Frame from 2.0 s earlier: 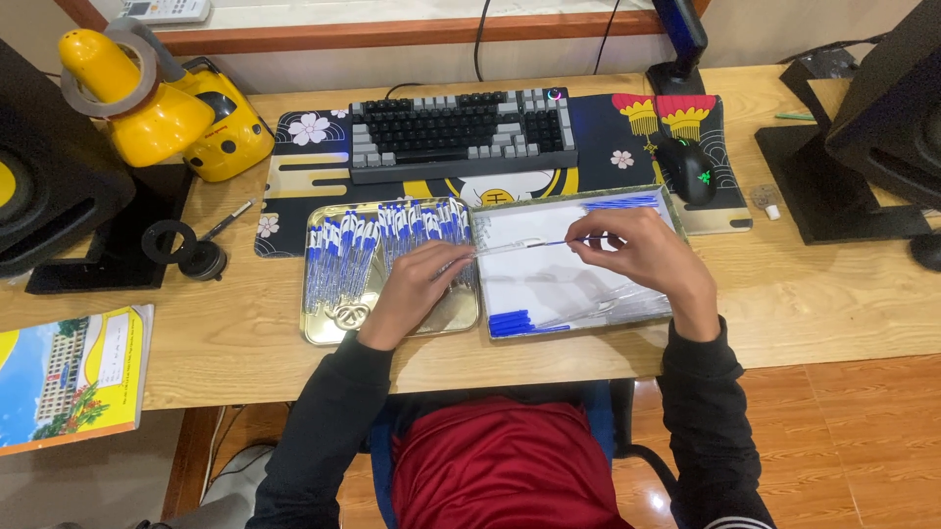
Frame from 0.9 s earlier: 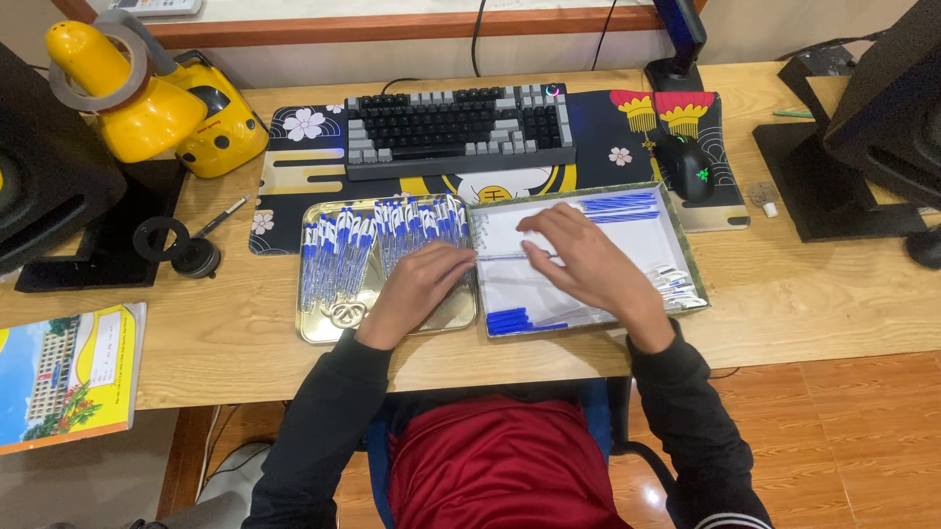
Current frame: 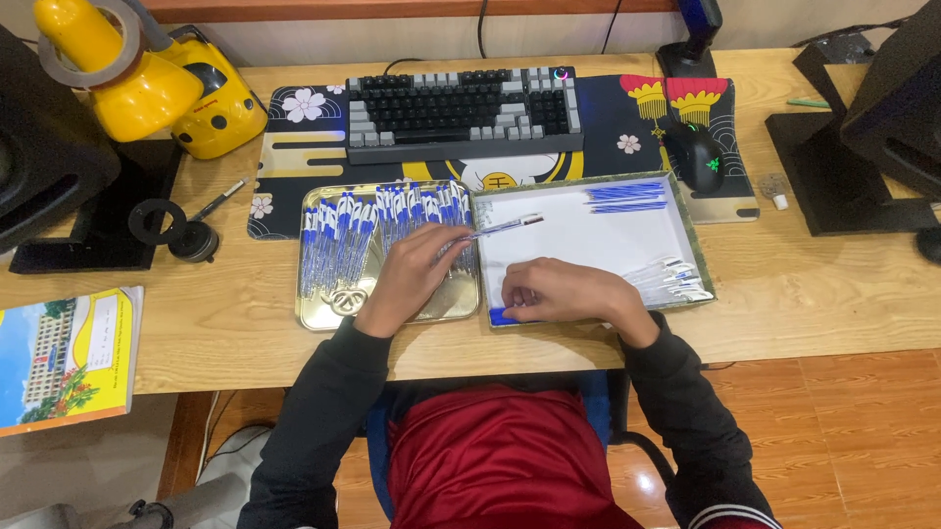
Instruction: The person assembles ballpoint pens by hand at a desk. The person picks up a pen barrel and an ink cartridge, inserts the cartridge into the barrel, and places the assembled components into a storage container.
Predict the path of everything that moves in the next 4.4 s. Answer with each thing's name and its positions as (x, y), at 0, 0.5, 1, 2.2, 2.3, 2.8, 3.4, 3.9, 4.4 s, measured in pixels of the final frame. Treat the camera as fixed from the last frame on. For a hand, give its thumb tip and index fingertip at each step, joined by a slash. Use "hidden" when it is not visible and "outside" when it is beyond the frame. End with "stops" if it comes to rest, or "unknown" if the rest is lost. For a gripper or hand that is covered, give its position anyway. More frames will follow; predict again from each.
clear pen barrel with white clip: (491, 231) (493, 228) (490, 229) (489, 234) (490, 232) (489, 232) (483, 243) (481, 246) (447, 192)
blue pen plunger: hidden (516, 309) (589, 204) (572, 202) (571, 200) (558, 208) (524, 239) (494, 189) (467, 143)
left hand: (465, 245)/(474, 232) (464, 246)/(472, 234) (462, 246)/(470, 232) (462, 251)/(469, 241) (463, 251)/(468, 240) (460, 250)/(467, 240) (463, 252)/(471, 241) (469, 254)/(477, 244) (445, 227)/(445, 223)
right hand: (506, 314)/(509, 309) (508, 316)/(499, 319) (582, 213)/(573, 201) (571, 194)/(556, 205) (571, 192)/(556, 203) (552, 214)/(536, 208) (537, 238)/(517, 233) (526, 249)/(497, 236) (514, 258)/(502, 225)

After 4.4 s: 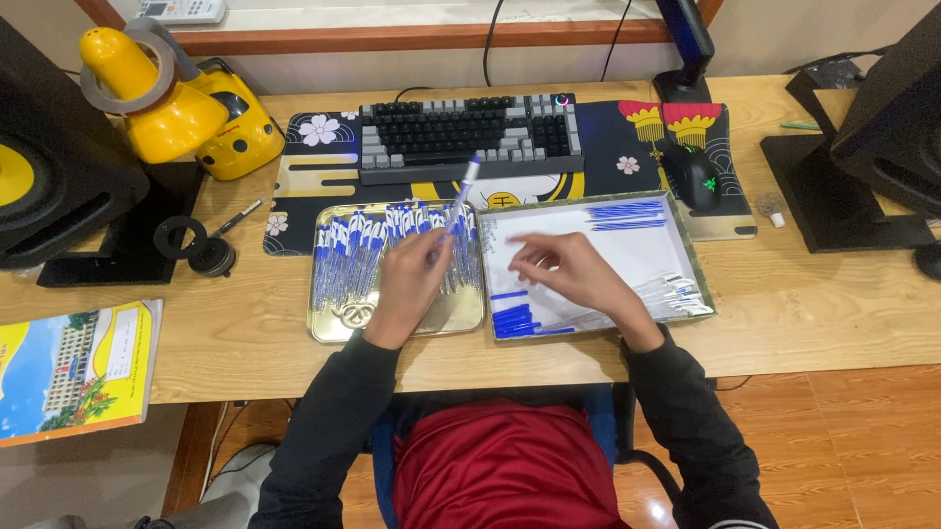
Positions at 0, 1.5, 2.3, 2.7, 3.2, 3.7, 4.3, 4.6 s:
clear pen barrel with white clip: hidden (587, 314) (550, 265) (512, 235) (477, 210) (480, 213) (484, 215) (490, 214)
left hand: (452, 243)/(452, 240) (454, 246)/(450, 273) (490, 276)/(498, 260) (472, 260)/(480, 246) (447, 235)/(450, 220) (448, 235)/(453, 220) (450, 238)/(455, 224) (451, 236)/(459, 225)
right hand: (517, 272)/(506, 241) (611, 314)/(600, 308) (579, 267)/(571, 253) (539, 240)/(540, 208) (502, 270)/(485, 241) (505, 273)/(491, 235) (524, 268)/(515, 251) (534, 270)/(524, 250)

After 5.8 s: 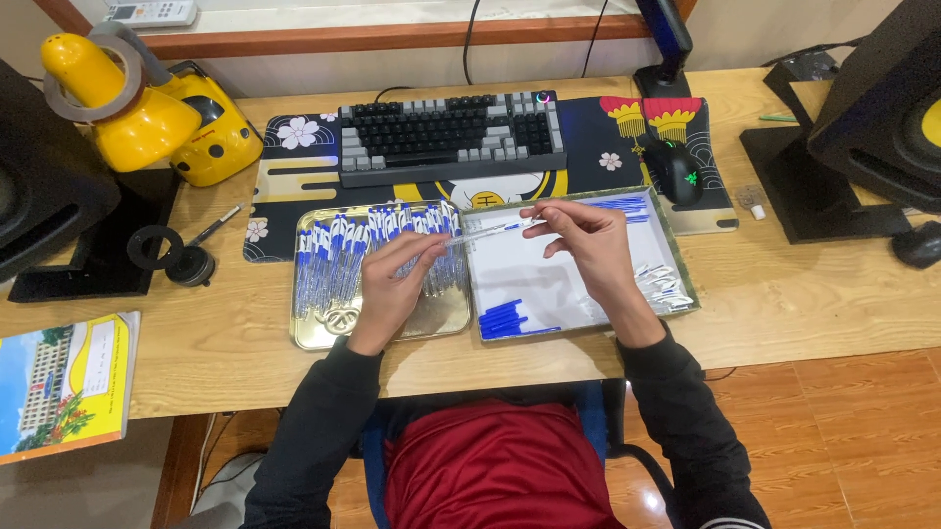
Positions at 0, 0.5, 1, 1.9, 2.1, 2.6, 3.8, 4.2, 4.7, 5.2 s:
blue ink cartridge: hidden hidden hidden (600, 215) (604, 216) (578, 221) (496, 244) hidden hidden hidden
blue pen plunger: hidden hidden hidden hidden hidden hidden hidden (504, 305) (504, 305) (528, 250)
left hand: (439, 248)/(451, 238) (451, 257)/(461, 248) (453, 257)/(464, 247) (454, 255)/(465, 247) (454, 256)/(465, 248) (450, 253)/(463, 246) (459, 267)/(471, 257) stops
right hand: (545, 211)/(537, 202) (528, 229)/(522, 207) (578, 241)/(565, 220) (614, 227)/(612, 221) (617, 218)/(615, 213) (589, 227)/(585, 219) (630, 208)/(561, 188) (518, 292)/(504, 288) (524, 302)/(519, 299) (546, 260)/(543, 246)

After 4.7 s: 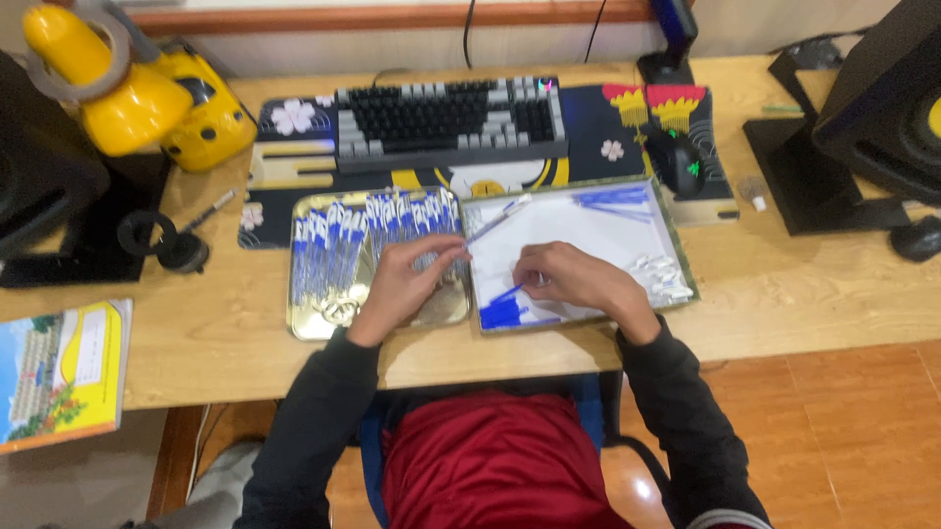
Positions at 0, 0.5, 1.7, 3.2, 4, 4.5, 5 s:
clear pen barrel with white clip: (488, 226) (487, 226) (492, 237) (489, 246) (486, 269) (489, 252) (487, 247)
blue pen plunger: (504, 295) (529, 239) (576, 211) (525, 242) hidden hidden hidden
left hand: (457, 258)/(469, 245) (457, 256)/(468, 243) (460, 256)/(472, 244) (454, 253)/(468, 245) (468, 275)/(483, 267) (465, 262)/(475, 251) (457, 253)/(466, 245)
right hand: (524, 293)/(519, 289) (547, 250)/(545, 235) (564, 213)/(562, 202) (511, 258)/(493, 231) (506, 283)/(485, 268) (510, 259)/(489, 241) (510, 253)/(500, 241)

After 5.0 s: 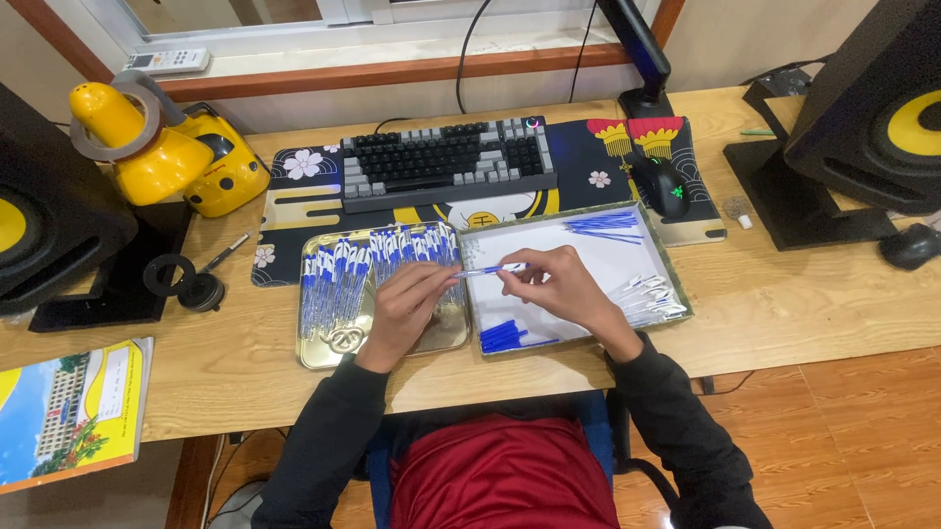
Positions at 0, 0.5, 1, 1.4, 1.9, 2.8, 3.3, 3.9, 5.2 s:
clear pen barrel with white clip: (479, 272) (431, 259) hidden hidden hidden hidden hidden hidden hidden
clear pen barrel with white clip: hidden hidden hidden (612, 288) (603, 278) (467, 247) stops
left hand: (452, 279)/(460, 271) (429, 264)/(430, 263) (447, 275)/(428, 286) (433, 269)/(430, 286) (437, 267)/(440, 275) (436, 267)/(442, 256) (439, 267)/(446, 257) (437, 263)/(443, 253) (442, 270)/(449, 261)
right hand: (502, 277)/(492, 266) (526, 243)/(511, 230) (588, 225)/(586, 222) (614, 302)/(602, 290) (599, 288)/(597, 277) (499, 247)/(490, 233) (488, 249)/(483, 246) (526, 236)/(523, 220) (511, 253)/(506, 239)

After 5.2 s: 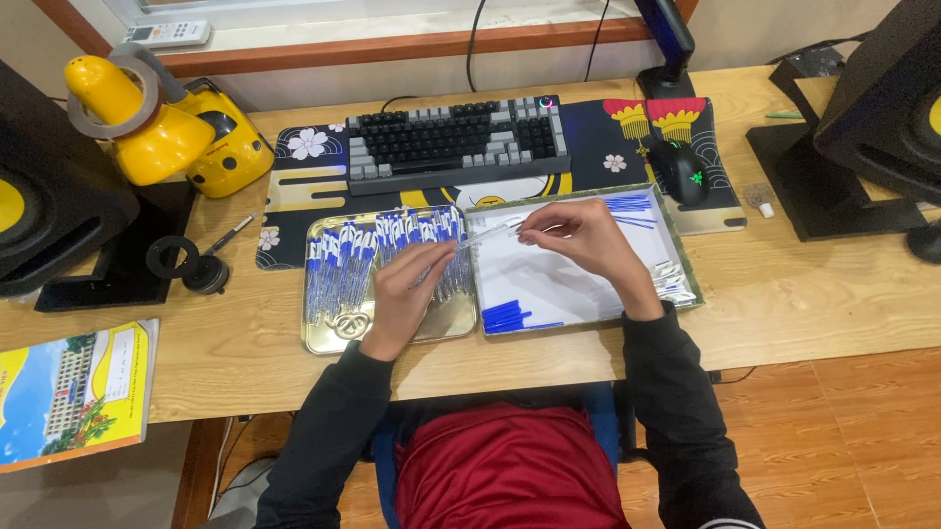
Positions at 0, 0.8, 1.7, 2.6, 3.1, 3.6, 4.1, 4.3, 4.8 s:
right hand: (523, 240)/(518, 226) (537, 230)/(535, 214) (540, 239)/(535, 222) (532, 238)/(524, 221) (535, 224)/(521, 190) (533, 230)/(518, 194) (523, 241)/(509, 206) (532, 229)/(512, 208) (628, 229)/(622, 217)

